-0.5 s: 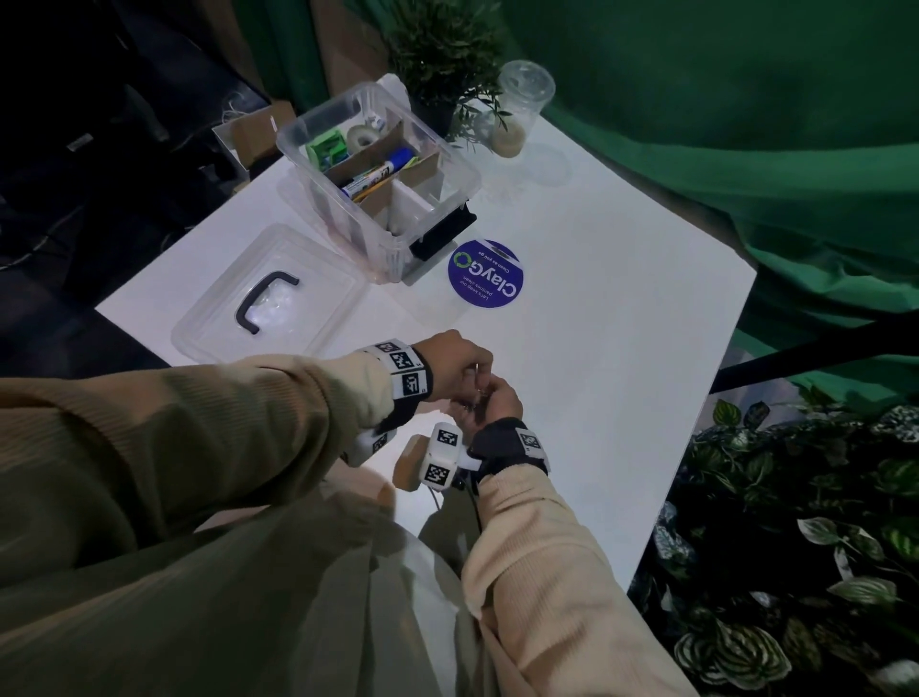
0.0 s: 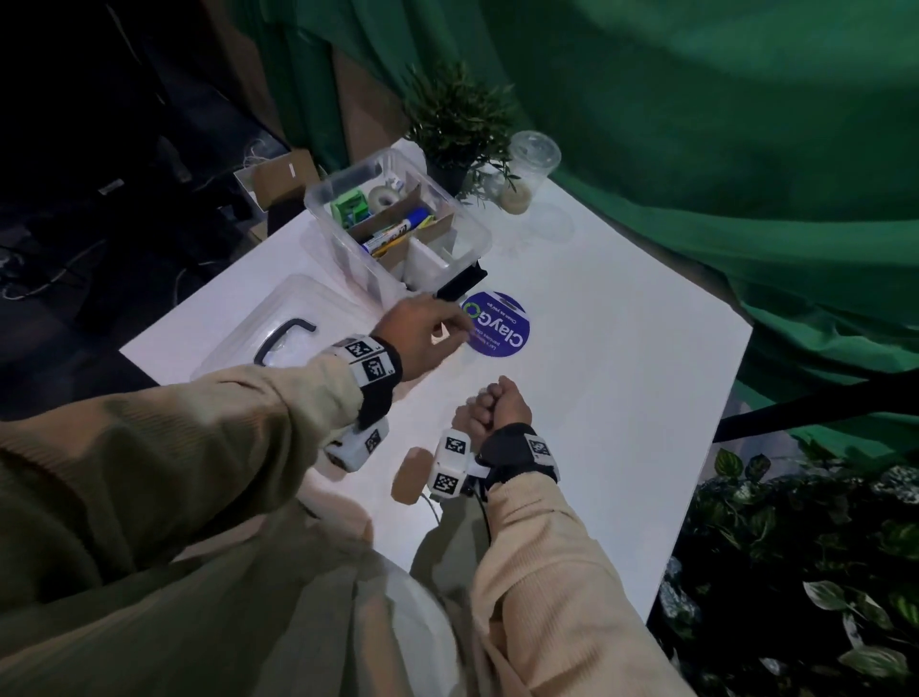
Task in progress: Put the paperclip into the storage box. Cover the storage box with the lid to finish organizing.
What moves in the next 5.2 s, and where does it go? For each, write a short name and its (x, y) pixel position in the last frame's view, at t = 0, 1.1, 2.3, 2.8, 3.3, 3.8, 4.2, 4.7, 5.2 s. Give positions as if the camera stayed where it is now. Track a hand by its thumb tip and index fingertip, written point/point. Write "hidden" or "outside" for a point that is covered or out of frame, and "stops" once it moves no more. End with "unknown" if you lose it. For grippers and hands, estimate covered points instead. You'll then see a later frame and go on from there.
clear plastic storage box: (398, 236) (398, 236) (499, 346) (496, 340) (522, 345) (511, 346) stops
clear lid with black handle: (284, 341) (284, 341) (334, 384) (399, 184) (551, 303) (527, 335) (516, 332) stops
left hand: (463, 334)/(466, 328) (342, 222)/(346, 211) (324, 331)/(322, 323) (417, 179)/(454, 168) (609, 252)/(625, 231) (478, 270)/(468, 267) (470, 275)/(466, 272) (466, 276)/(442, 282) (457, 291)/(443, 287)
right hand: (495, 380)/(494, 393) (485, 182)/(468, 215) (567, 384)/(582, 386) (593, 328)/(584, 348) (628, 314)/(645, 319) (607, 362)/(631, 363) (597, 369)/(595, 373) (582, 365)/(586, 404) (582, 381)/(600, 389)

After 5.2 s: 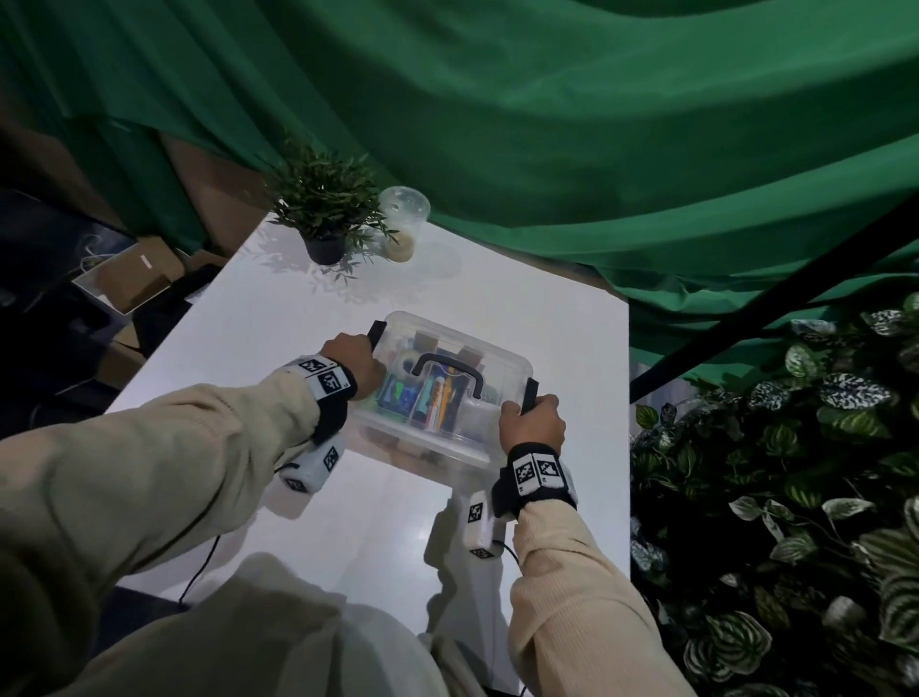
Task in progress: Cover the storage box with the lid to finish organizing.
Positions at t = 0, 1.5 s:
clear plastic storage box: (442, 401) (453, 336)
clear lid with black handle: (445, 384) (456, 317)
left hand: (376, 361)/(360, 360) (380, 310)/(387, 277)
right hand: (513, 407)/(530, 408) (521, 365)/(540, 337)

